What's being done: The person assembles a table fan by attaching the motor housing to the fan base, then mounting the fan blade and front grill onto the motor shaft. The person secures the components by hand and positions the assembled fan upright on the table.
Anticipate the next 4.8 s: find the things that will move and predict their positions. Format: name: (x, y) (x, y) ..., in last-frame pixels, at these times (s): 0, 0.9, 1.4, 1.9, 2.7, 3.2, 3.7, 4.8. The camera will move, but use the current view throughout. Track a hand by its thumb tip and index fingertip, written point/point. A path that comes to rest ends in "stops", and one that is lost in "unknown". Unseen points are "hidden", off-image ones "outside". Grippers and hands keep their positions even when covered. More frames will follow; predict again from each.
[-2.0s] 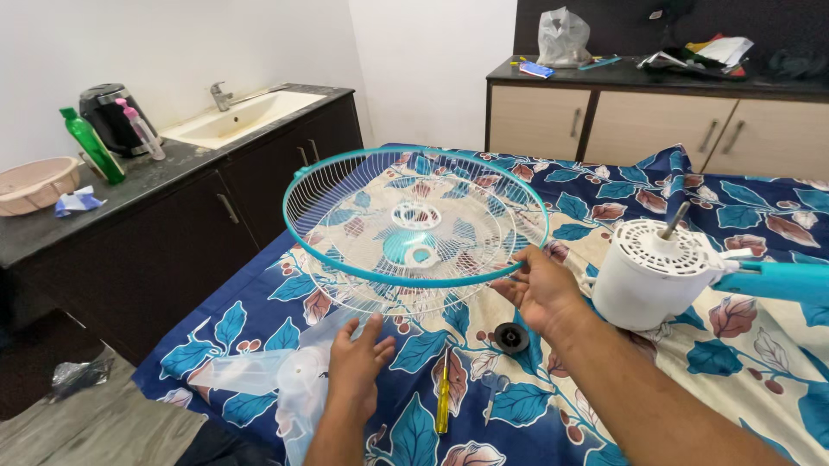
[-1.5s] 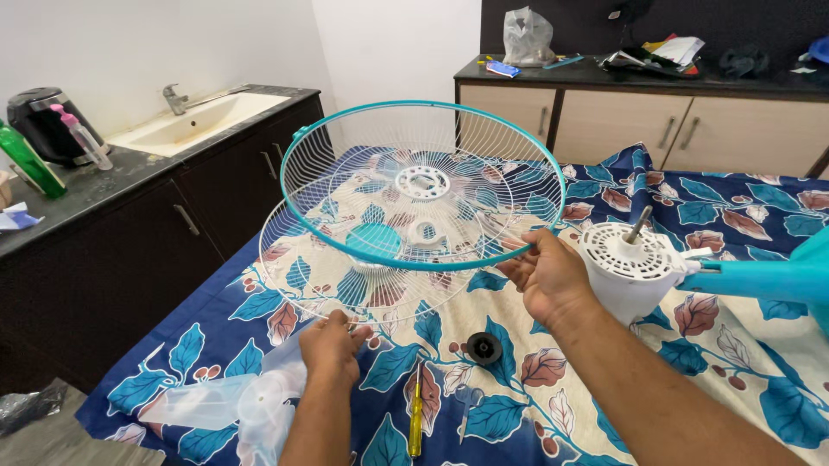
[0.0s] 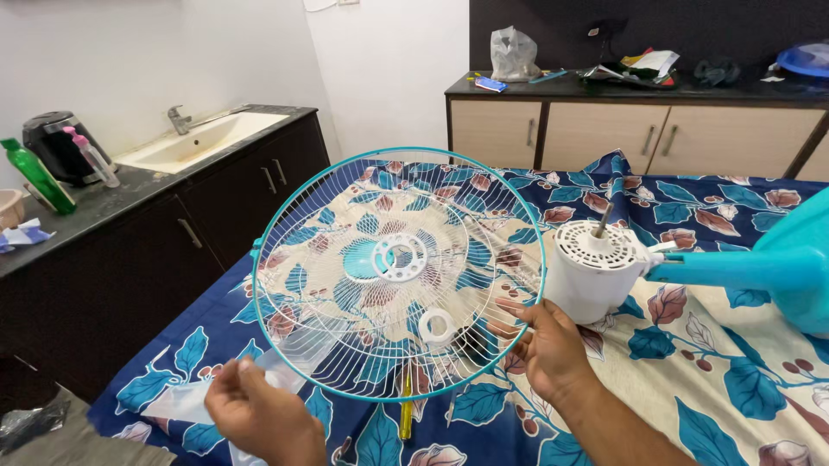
teal-rimmed rear fan grill: (399, 269) (531, 271) (598, 241) (652, 225) (677, 241) (676, 246) (669, 243) (663, 241)
white plastic lock nut: (437, 325) (540, 335) (343, 308) hidden hidden (480, 335) (451, 319) hidden
left hand: (249, 361)/(249, 361) (551, 352)/(538, 312) (364, 268)/(356, 291) (481, 270)/(488, 273) (444, 262)/(458, 275) (500, 307)/(514, 314) (467, 286)/(475, 297) (443, 257)/(448, 260)
right hand: (524, 311)/(519, 304) (672, 336)/(662, 320) (781, 310)/(733, 294) (786, 293)/(754, 294) outside/(751, 319) (764, 347)/(718, 320) (731, 382)/(680, 338) (743, 348)/(737, 313)

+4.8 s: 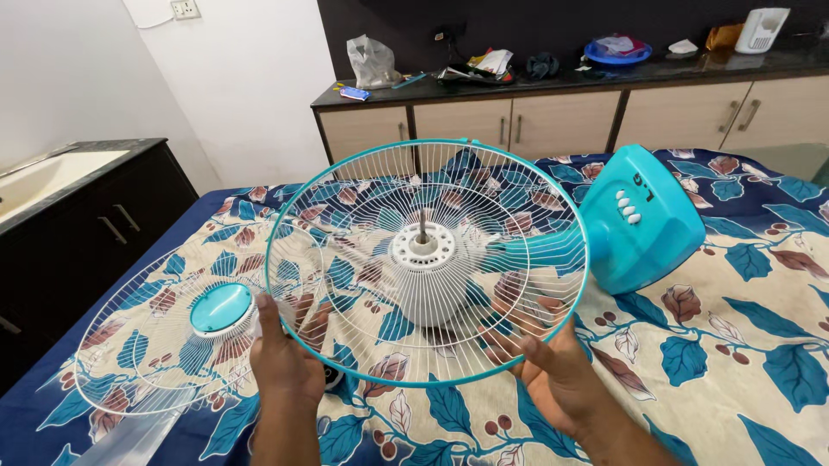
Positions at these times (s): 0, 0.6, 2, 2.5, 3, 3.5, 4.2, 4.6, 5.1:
teal-rimmed rear fan grill: (425, 255) (428, 256) (429, 283) (429, 283) (428, 289) (441, 345) (450, 354) (448, 311) (441, 277)
white plastic lock nut: hidden (272, 346) outside (563, 324) (541, 348) (509, 408) (514, 387) (494, 341) (483, 284)
teal fan base with white motor housing: (560, 247) (560, 247) (560, 247) (560, 247) (563, 259) (589, 281) (601, 299) (598, 274) (588, 257)
left hand: (261, 301)/(285, 298) (287, 306)/(303, 315) (490, 427)/(474, 456) (451, 399)/(419, 364) (461, 432)/(424, 393) (452, 413)/(409, 323) (445, 375)/(451, 361) (433, 293)/(436, 291) (439, 248)/(434, 242)
right hand: (526, 332)/(538, 295) (574, 295)/(541, 271) outside/(494, 444) (549, 358)/(562, 305) (534, 379)/(536, 327) (498, 440)/(503, 391) (523, 397)/(507, 377) (469, 374)/(493, 326) (466, 318)/(470, 243)

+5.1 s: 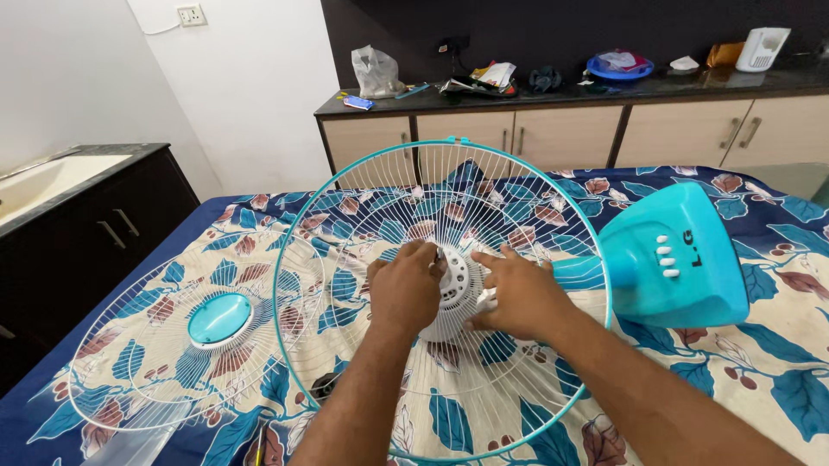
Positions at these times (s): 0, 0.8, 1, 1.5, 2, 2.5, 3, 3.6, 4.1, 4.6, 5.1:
teal-rimmed rear fan grill: (443, 291) (445, 308) stops
white plastic lock nut: (486, 299) (489, 296) (472, 321) (462, 311) (467, 311) (474, 268) (448, 289) (447, 292) (445, 292) (445, 288) (445, 295)
teal fan base with white motor housing: (593, 272) (601, 280) (597, 283) (607, 290) stops
left hand: (441, 262)/(436, 255) (451, 331)/(437, 287) (444, 295)/(436, 288) (449, 300)/(441, 289) (448, 313)/(437, 302) (442, 304)/(436, 283) (459, 330)/(426, 261) (454, 341)/(435, 270) (392, 295)/(402, 241) (296, 366)/(297, 336) (282, 355)/(287, 328)
right hand: (468, 335)/(473, 257) (481, 332)/(480, 287) (461, 359)/(465, 311) (448, 347)/(450, 311) (450, 344)/(465, 312) (462, 279)/(468, 262) (446, 318)/(447, 273) (434, 325)/(457, 281) (437, 322)/(443, 273) (431, 319)/(435, 269) (447, 320)/(444, 280)

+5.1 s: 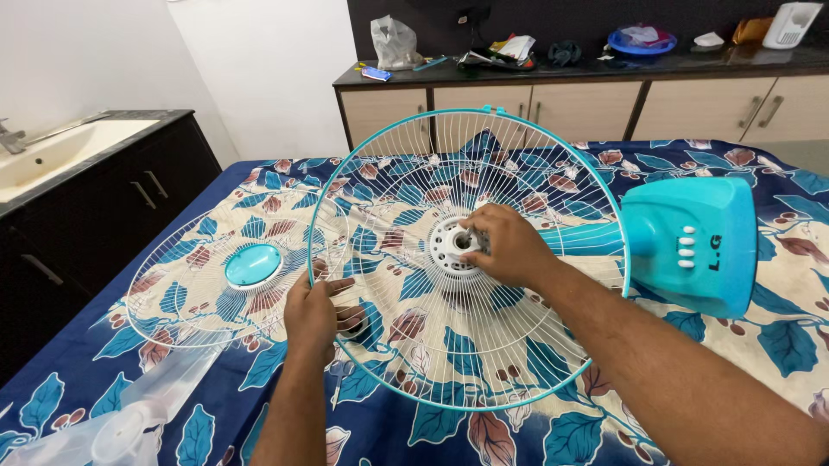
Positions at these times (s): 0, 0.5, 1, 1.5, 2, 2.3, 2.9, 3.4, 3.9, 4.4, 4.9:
white plastic lock nut: (464, 241) (467, 258) (470, 258) (468, 259) (469, 261) (466, 259) stops
left hand: (320, 286)/(322, 265) (325, 305)/(322, 279) (326, 304)/(323, 278) (326, 305)/(324, 280) (326, 307)/(321, 281) (323, 305)/(319, 279) (324, 306)/(321, 279) (328, 302)/(322, 277) stops
right hand: (465, 262)/(464, 228) (461, 284)/(480, 250) (461, 284)/(479, 242) (447, 282)/(473, 242) (448, 284)/(476, 246) (467, 279)/(475, 240) (454, 281)/(485, 256) (456, 276)/(467, 240) (454, 278)/(480, 248) (460, 276)/(474, 240) (452, 288)/(482, 251)

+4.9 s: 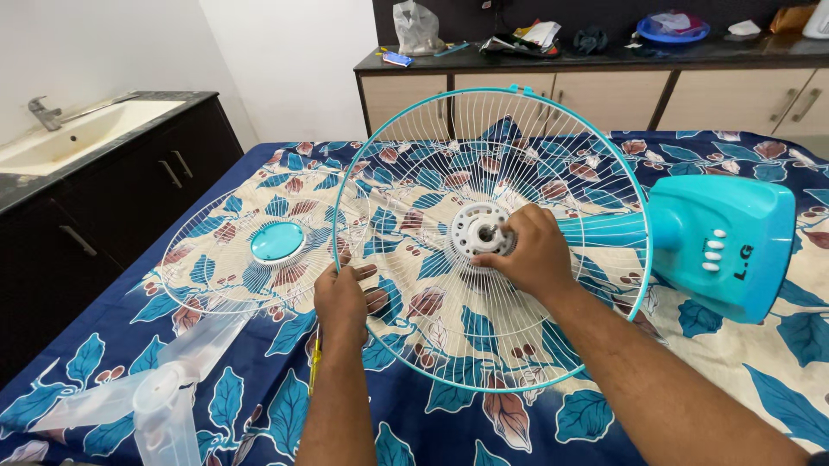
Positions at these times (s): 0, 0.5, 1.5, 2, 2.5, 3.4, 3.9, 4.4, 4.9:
left hand: (349, 272)/(346, 253) (349, 270)/(350, 254) (351, 269)/(353, 254) (349, 261)/(354, 256) (351, 265)/(353, 254) (353, 264)/(351, 248) (352, 221)/(355, 212) (385, 209)/(363, 175) (485, 294)/(478, 221)
right hand: (472, 267)/(502, 233) (475, 270)/(505, 225) (483, 272)/(511, 237) (483, 268)/(501, 216) (476, 257)/(506, 231) (519, 250)/(528, 199) (512, 262)/(533, 218) (513, 268)/(536, 223) (513, 270)/(515, 215)

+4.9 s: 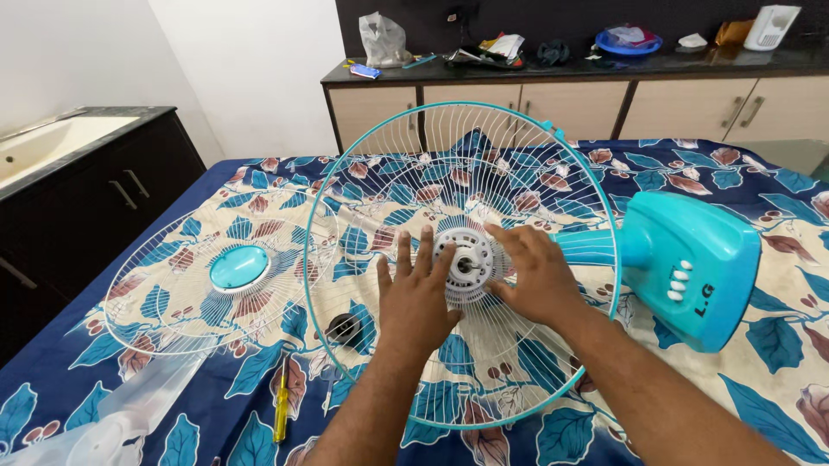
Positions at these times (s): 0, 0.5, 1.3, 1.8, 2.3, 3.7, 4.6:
teal-rimmed rear fan grill: (462, 264) (465, 266) (464, 257) (455, 216) (456, 224) stops
white plastic lock nut: (465, 265) (465, 265) (465, 254) (456, 201) (458, 205) (459, 212) (459, 213)
teal fan base with white motor housing: (605, 247) (605, 247) (605, 247) (578, 213) (583, 217) stops
left hand: (460, 318)/(449, 242) (465, 304)/(437, 243) (282, 310)/(342, 287) (370, 279)/(362, 247) (386, 310)/(366, 265) (394, 320)/(375, 276) (395, 321)/(378, 279)
right hand: (488, 291)/(487, 234) (487, 292)/(490, 272) (451, 283)/(476, 247) (453, 230)/(464, 210) (468, 238)/(452, 207) (464, 252)/(464, 204) (462, 252)/(467, 207)

